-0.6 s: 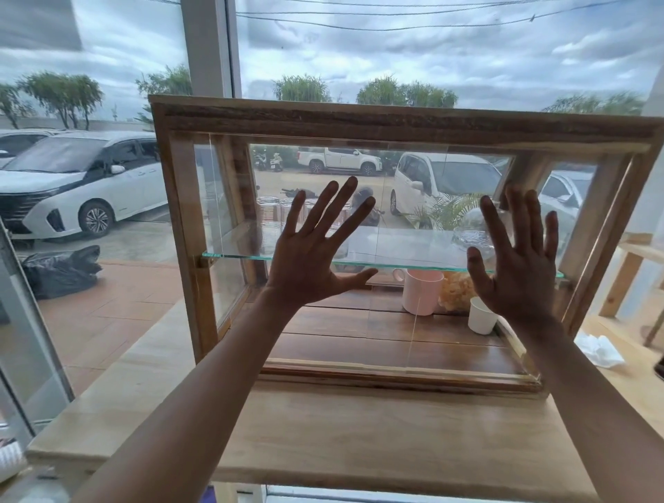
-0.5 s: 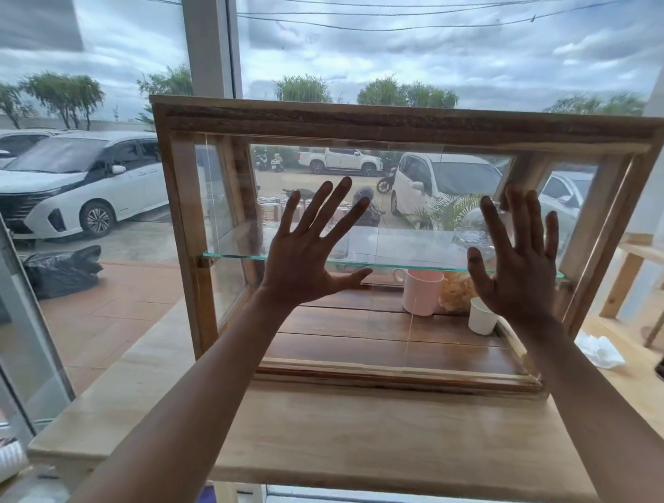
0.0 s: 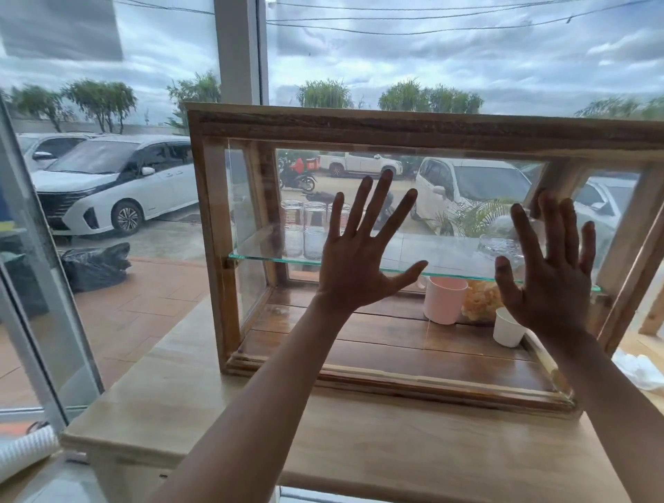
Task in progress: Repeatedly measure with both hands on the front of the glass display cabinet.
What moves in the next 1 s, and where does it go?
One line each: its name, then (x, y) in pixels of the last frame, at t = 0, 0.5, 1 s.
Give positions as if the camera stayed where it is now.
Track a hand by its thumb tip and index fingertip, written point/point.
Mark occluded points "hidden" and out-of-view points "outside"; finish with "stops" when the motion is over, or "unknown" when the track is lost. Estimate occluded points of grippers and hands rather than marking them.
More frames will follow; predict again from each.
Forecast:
sliding glass cabinet door: (338, 258) (339, 258) (318, 258)
left hand: (422, 251)/(404, 188) (411, 251)/(395, 192) (385, 251)/(370, 191)

